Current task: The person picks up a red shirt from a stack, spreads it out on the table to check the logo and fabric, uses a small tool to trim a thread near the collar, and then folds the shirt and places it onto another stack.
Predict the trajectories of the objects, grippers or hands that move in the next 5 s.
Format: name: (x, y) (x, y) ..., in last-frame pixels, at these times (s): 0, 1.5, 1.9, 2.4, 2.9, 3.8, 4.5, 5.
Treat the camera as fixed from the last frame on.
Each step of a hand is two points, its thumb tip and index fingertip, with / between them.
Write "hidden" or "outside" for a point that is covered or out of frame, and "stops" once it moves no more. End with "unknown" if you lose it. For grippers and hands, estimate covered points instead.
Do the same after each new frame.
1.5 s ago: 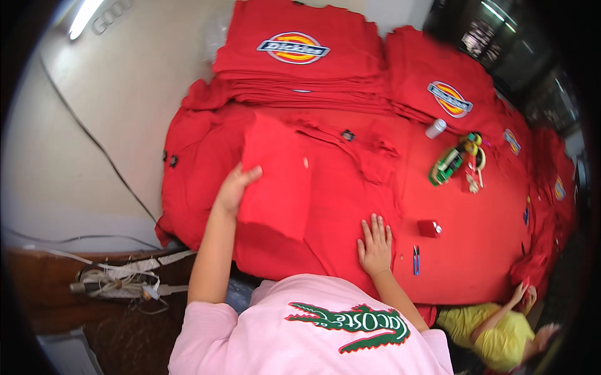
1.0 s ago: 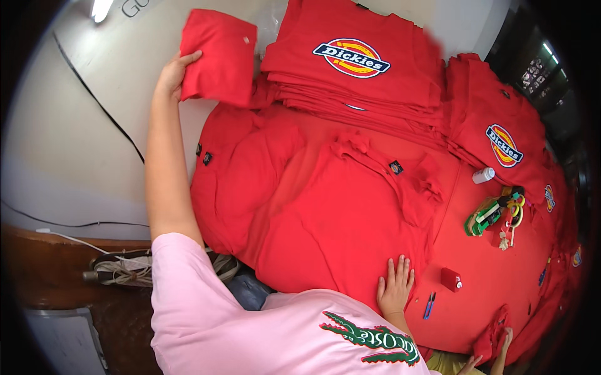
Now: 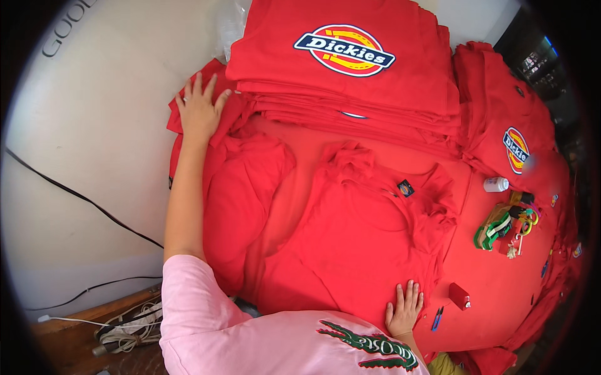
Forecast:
folded red shirt: (207, 101) (214, 111) stops
red T-shirt with black neck label: (362, 244) (356, 274) (346, 299) (347, 292) (347, 292) (347, 292) (366, 326) (360, 354)
small red bottle with white cap: (459, 296) (459, 296) (459, 296) (459, 296) (493, 257) (496, 244) stops
left hand: (225, 96)/(210, 77) (268, 256)/(263, 247) (254, 307)/(248, 304) (292, 267)/(286, 253) (289, 272)/(286, 260) (302, 259)/(296, 254) (316, 330)/(337, 328) (277, 365)/(313, 351)
right hand: (390, 305)/(401, 286) (437, 315)/(440, 311) (411, 348)/(415, 343) (440, 302)/(457, 300) (485, 248)/(487, 251) (411, 314)/(426, 306) (437, 342)/(436, 331) (465, 353)/(477, 335)

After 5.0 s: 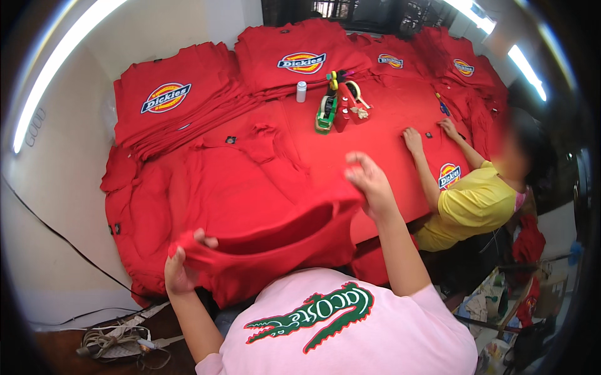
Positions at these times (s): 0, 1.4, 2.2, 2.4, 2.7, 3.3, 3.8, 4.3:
red T-shirt with black neck label: (277, 248) (284, 227) (280, 242) (274, 238) stops
left hand: (175, 239)/(197, 224) (267, 364)/(268, 365) (218, 255)/(206, 249) (235, 251)/(219, 240) (226, 253)/(215, 243) stops
right hand: (350, 169)/(348, 153) (308, 217)/(306, 219) (314, 237)/(310, 228) (313, 235)/(310, 227) (311, 228)/(309, 223) (314, 224)/(312, 224) (307, 236)/(315, 236) (305, 233)/(319, 235)

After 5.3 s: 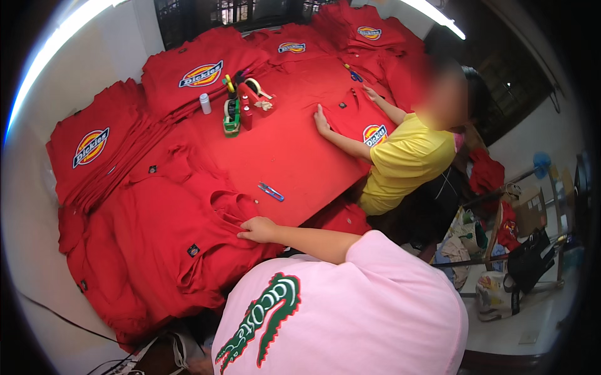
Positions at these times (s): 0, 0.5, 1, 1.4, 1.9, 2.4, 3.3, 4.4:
red T-shirt with black neck label: (218, 248) (222, 248) (224, 249) (234, 242) (312, 273) (228, 252) (237, 263) (278, 314)
left hand: (187, 325)/(175, 329) (215, 328)/(212, 330) (212, 283)/(203, 276) (204, 279)/(197, 276) (116, 368)/(107, 354) (137, 321)/(123, 306) (175, 285)/(199, 280) (249, 331)/(256, 334)
right hand: (239, 236)/(249, 233) (238, 234)/(246, 231) (237, 236)/(241, 233) (250, 193)/(236, 199) (392, 221)/(372, 213) (259, 201)/(243, 204) (246, 257)/(245, 266) (305, 305)/(314, 301)

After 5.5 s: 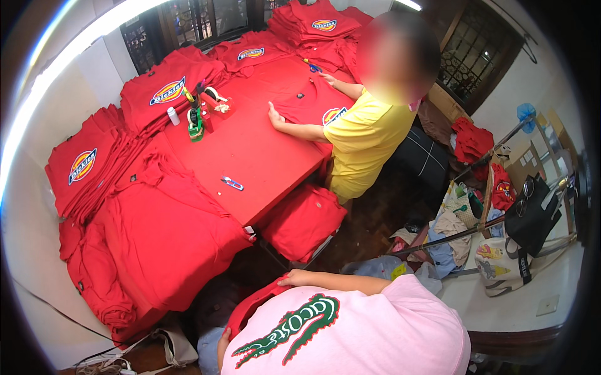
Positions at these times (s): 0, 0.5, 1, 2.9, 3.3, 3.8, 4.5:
red T-shirt with black neck label: (254, 302) (252, 301) (180, 264) (163, 210) stops
left hand: (228, 328)/(238, 330) (228, 330)/(238, 331) (133, 306)/(143, 297) (141, 248)/(142, 243) stops
right hand: (277, 284)/(286, 289) (277, 282)/(284, 287) (218, 199)/(211, 204) (247, 87)/(257, 78) (246, 88)/(255, 80) (214, 145)/(213, 139) (224, 198)/(218, 188)

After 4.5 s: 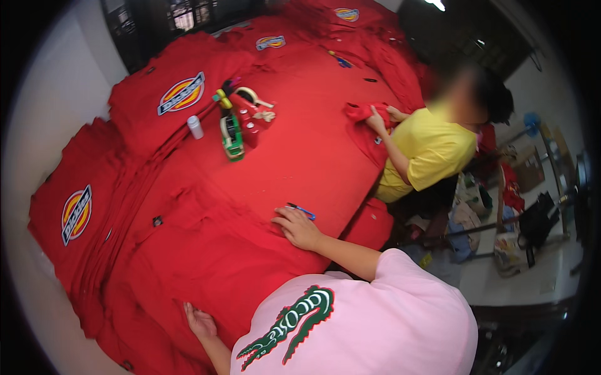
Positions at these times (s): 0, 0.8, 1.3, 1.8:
right hand: (287, 229)/(279, 219) (235, 225)/(227, 204) (287, 254)/(275, 232) (286, 254)/(274, 232)

